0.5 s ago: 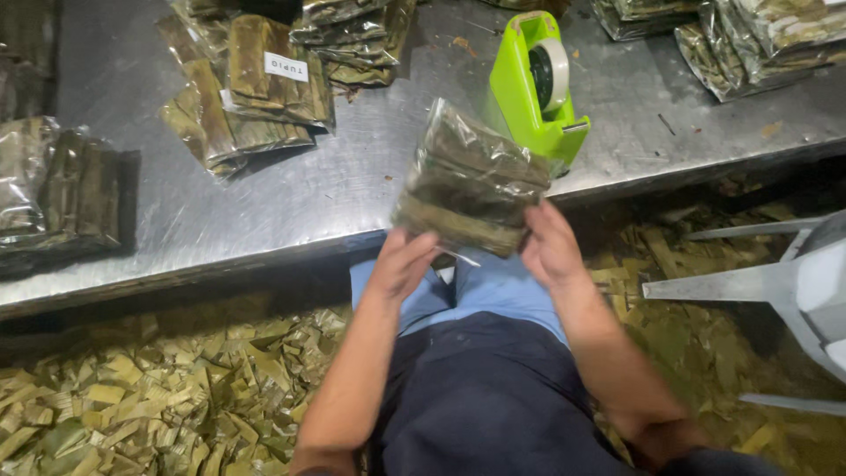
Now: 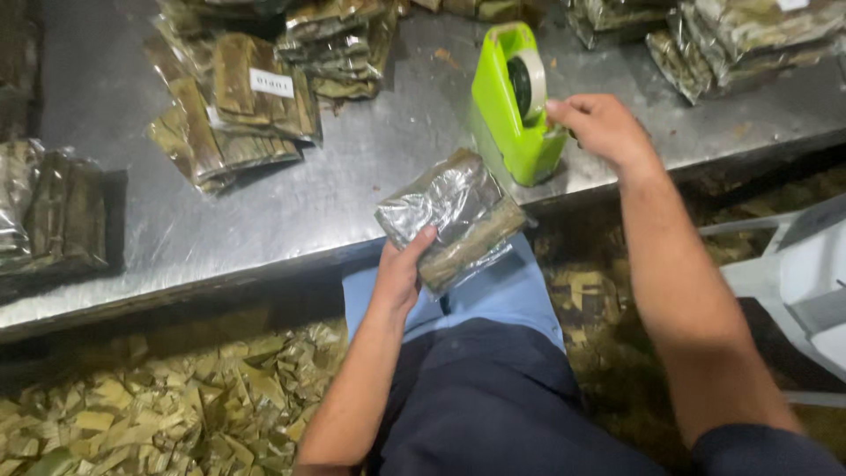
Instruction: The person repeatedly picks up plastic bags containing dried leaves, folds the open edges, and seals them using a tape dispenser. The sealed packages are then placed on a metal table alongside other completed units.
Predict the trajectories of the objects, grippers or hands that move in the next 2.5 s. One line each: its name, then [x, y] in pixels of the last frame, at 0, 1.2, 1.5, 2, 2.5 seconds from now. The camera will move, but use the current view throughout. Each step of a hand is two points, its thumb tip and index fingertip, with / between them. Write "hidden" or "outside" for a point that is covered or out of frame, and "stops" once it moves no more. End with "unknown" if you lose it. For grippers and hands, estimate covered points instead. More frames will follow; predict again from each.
clear plastic bag of leaf-wrapped bundles: [449, 219] [472, 236] [491, 273] [459, 243] [455, 246]
left hand: [429, 228]/[431, 208] [438, 239]/[450, 225] [454, 273]/[461, 249] [435, 251]/[440, 230] [444, 248]/[448, 230]
right hand: [564, 96]/[559, 108] [506, 252]/[494, 222] [545, 189]/[540, 190] [565, 150]/[569, 161] [494, 220]/[509, 219]

